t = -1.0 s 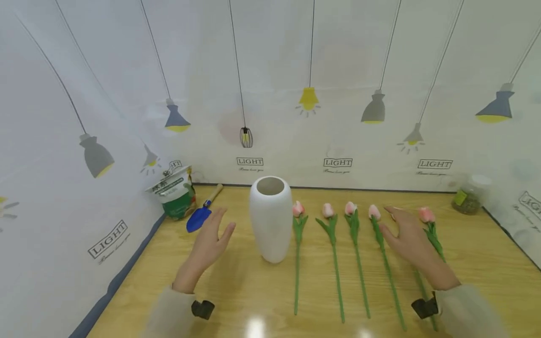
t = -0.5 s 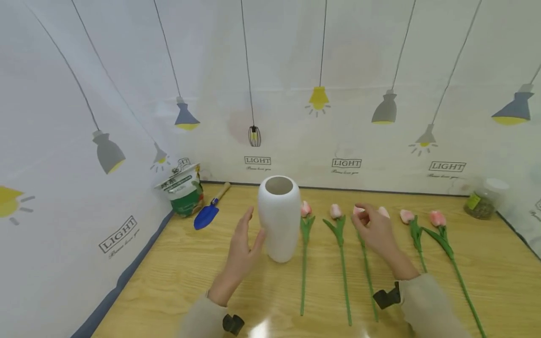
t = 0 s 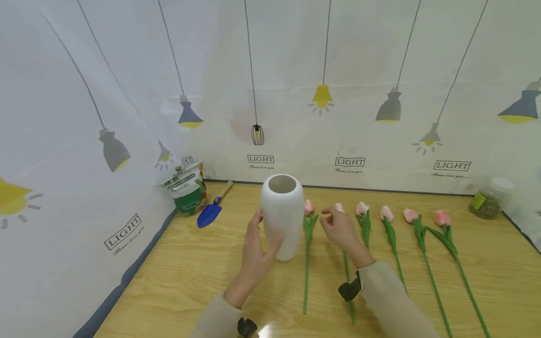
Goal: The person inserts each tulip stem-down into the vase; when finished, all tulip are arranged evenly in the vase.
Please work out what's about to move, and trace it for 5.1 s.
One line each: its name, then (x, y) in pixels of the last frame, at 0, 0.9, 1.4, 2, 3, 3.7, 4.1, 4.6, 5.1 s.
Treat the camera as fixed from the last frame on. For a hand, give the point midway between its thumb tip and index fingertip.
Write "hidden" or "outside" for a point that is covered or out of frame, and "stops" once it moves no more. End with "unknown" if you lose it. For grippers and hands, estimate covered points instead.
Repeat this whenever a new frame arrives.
pink tulip with green stem: (309, 240) (305, 238) (307, 240) (312, 229) (329, 197) (330, 167) (328, 144) (333, 104) (324, 117)
right hand: (319, 214) (307, 237) (305, 238) (310, 223) (326, 193) (328, 164) (326, 142) (330, 106) (320, 123)

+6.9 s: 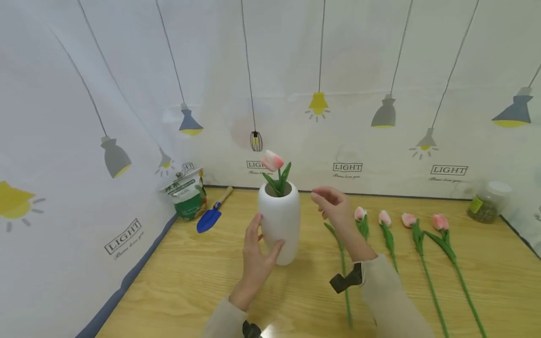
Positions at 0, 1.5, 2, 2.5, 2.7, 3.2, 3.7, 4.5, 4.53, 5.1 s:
pink tulip with green stem: (341, 248) (343, 247) (342, 247) (342, 246) (342, 246) (338, 234) (335, 206) (350, 135) (351, 133) (360, 107)
right hand: (312, 192) (340, 243) (340, 243) (337, 240) (337, 238) (334, 227) (333, 199) (351, 132) (351, 130) (359, 108)

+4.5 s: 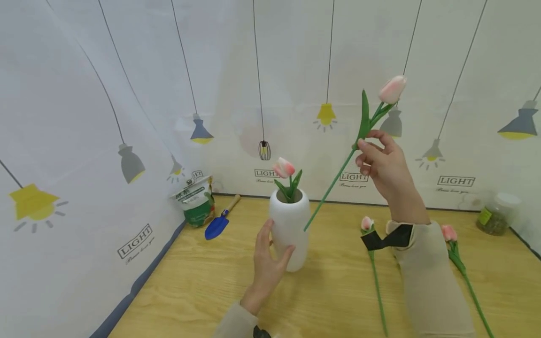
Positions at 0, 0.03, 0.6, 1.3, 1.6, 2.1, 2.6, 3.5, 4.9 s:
pink tulip with green stem: (358, 144) (358, 141) (367, 117) (321, 163) (306, 180) (296, 181) (285, 186) stops
pink tulip with green stem: (372, 255) (372, 255) (372, 255) (372, 255) (372, 255) (372, 255) (372, 254) (372, 253) (372, 216)
right hand: (358, 140) (358, 139) (366, 118) (319, 165) (302, 189) (298, 193) (330, 199) (371, 242) (366, 216)

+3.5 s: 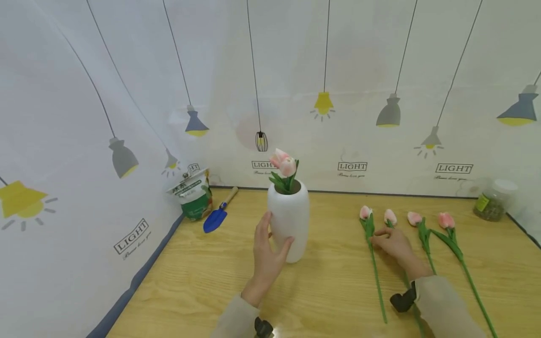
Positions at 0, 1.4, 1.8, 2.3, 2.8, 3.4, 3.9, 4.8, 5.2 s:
pink tulip with green stem: (370, 242) (370, 206) (361, 194) (358, 158) (376, 122) (343, 130) (339, 124) (295, 173) (298, 178)
right hand: (368, 232) (364, 206) (357, 195) (354, 161) (373, 124) (339, 134) (332, 131) (300, 178) (347, 188)

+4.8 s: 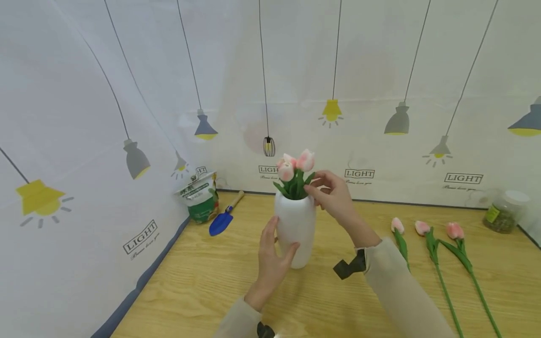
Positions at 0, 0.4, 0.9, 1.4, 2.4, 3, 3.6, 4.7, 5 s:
pink tulip with green stem: (403, 253) (403, 253) (403, 253) (403, 257) (401, 225) (387, 200) (371, 164) (335, 139) (312, 168)
right hand: (307, 183) (354, 194) (397, 231) (396, 256) (394, 221) (379, 199) (366, 166) (330, 142) (305, 179)

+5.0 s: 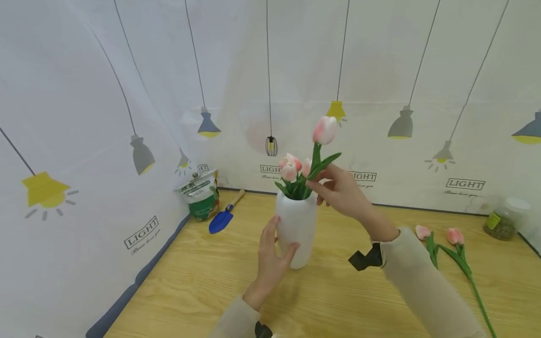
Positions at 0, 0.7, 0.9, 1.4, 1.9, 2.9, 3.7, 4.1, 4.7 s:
pink tulip with green stem: (315, 169) (299, 185) stops
pink tulip with green stem: (434, 258) (434, 258) (434, 258) (434, 258) (434, 258) (444, 262) (441, 207) (416, 191) (382, 147)
right hand: (307, 179) (306, 188) (309, 188) (360, 198) (418, 234) (432, 256) (412, 205) (385, 191) (365, 151)

